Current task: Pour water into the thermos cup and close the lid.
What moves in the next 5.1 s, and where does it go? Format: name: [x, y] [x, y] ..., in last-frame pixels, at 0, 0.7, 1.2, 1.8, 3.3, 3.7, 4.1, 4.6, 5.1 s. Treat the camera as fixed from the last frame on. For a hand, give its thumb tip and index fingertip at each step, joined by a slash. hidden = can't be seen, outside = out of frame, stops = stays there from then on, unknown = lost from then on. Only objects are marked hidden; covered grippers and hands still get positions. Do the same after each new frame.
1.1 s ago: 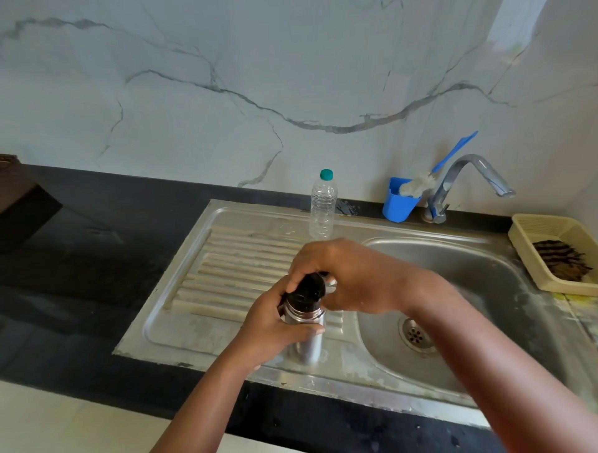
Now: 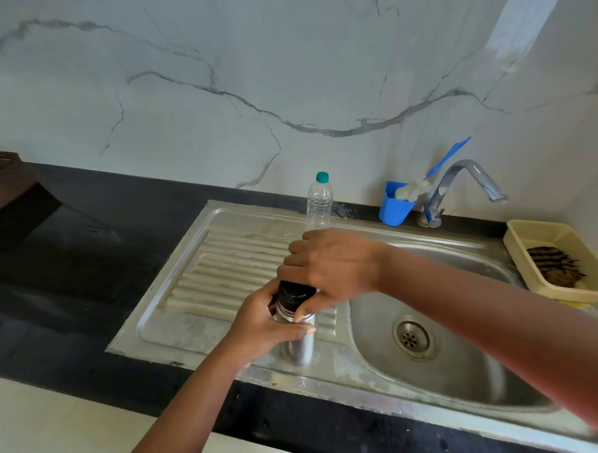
steel thermos cup lid: hidden hidden hidden [323, 270] [296, 298] [288, 288] [293, 291] [291, 298] [298, 295]
left hand: [315, 331]/[309, 293] [316, 329]/[303, 296] [311, 330]/[300, 306] [298, 262]/[303, 252] [303, 338]/[301, 287] [307, 336]/[306, 299] [305, 336]/[303, 290] [306, 336]/[301, 292] [307, 336]/[305, 295]
right hand: [290, 313]/[292, 275] [279, 311]/[281, 275] [273, 286]/[299, 284] [327, 269]/[326, 259] [298, 317]/[269, 289] [261, 293]/[291, 256] [283, 303]/[288, 268] [288, 307]/[271, 275] [287, 318]/[282, 273]

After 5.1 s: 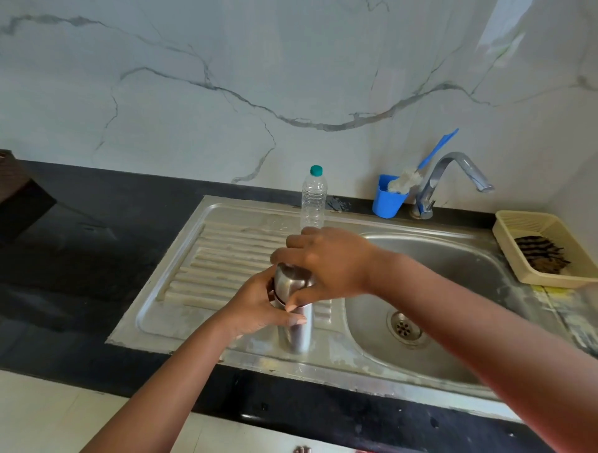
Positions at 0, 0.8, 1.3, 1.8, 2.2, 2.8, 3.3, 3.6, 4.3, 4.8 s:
steel thermos body: [296, 330] [296, 328] [296, 329] [297, 329] [297, 330] [298, 330] [300, 326] [300, 325] [276, 211] [272, 199]
steel thermos cup lid: [292, 282] [295, 280] [296, 280] [296, 280] [290, 279] [291, 282] [300, 279] [300, 279] [277, 162] [270, 156]
left hand: [302, 322]/[299, 284] [306, 322]/[301, 283] [309, 322]/[302, 279] [309, 321]/[302, 280] [304, 321]/[299, 285] [309, 318]/[299, 291] [321, 325]/[294, 270] [312, 323]/[288, 288] [281, 204]/[266, 180] [273, 194]/[262, 172]
right hand: [282, 304]/[277, 262] [301, 294]/[268, 267] [300, 296]/[269, 266] [294, 287]/[270, 257] [271, 289]/[286, 252] [274, 294]/[285, 270] [291, 316]/[303, 257] [290, 323]/[305, 282] [274, 198]/[287, 175] [270, 186]/[280, 168]

